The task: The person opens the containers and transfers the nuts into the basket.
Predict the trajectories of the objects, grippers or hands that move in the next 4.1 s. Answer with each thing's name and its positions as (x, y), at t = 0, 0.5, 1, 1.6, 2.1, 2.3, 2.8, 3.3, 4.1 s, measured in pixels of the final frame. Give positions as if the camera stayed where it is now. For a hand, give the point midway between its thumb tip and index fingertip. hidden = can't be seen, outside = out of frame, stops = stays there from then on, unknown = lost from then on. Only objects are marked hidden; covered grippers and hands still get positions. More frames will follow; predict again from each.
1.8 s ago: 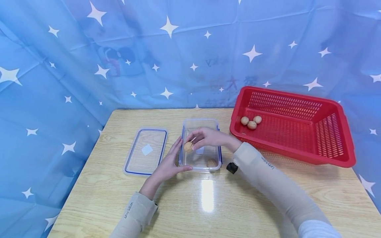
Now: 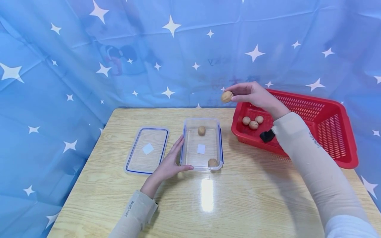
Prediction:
brown walnut: (227, 97) (236, 92) (246, 91) (255, 96) (255, 104) (256, 109) (255, 114) stops
right hand: (233, 95) (242, 89) (253, 89) (262, 94) (263, 103) (262, 108) (261, 113) (262, 113) (262, 105)

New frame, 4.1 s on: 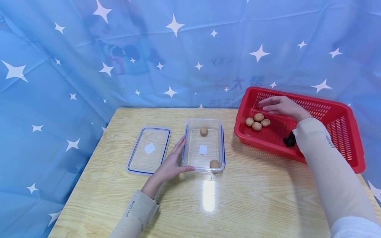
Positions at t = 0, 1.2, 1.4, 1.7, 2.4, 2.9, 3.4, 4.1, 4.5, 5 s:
right hand: (266, 106) (247, 104) (243, 107) (237, 112) (225, 126) (216, 137) (208, 149) (209, 165) (212, 167) (214, 167)

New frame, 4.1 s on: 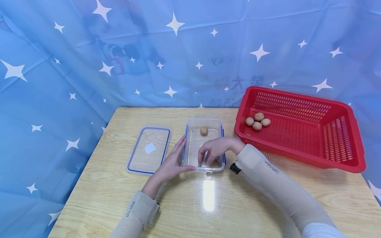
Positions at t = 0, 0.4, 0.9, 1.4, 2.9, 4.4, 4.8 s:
brown walnut: hidden hidden hidden (208, 161) (227, 104) (267, 101) (269, 110)
right hand: (209, 165) (213, 167) (214, 167) (209, 161) (231, 103) (273, 99) (275, 108)

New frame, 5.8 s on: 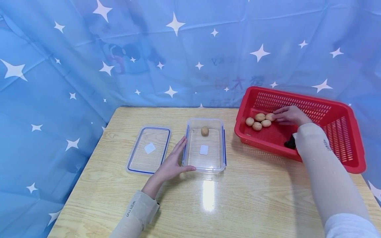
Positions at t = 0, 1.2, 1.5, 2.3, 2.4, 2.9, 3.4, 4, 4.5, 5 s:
right hand: (279, 114) (273, 92) (267, 90) (247, 93) (244, 95) (232, 104) (223, 115) (216, 121) (209, 125) (203, 130)

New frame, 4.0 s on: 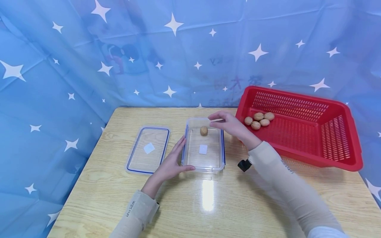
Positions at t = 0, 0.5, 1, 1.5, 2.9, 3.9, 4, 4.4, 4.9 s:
brown walnut: (204, 131) (204, 131) (202, 130) (193, 140) (192, 146) (198, 121) (200, 119) (210, 108) (228, 95)
right hand: (214, 121) (208, 124) (202, 129) (197, 139) (194, 146) (200, 120) (202, 117) (213, 106) (231, 92)

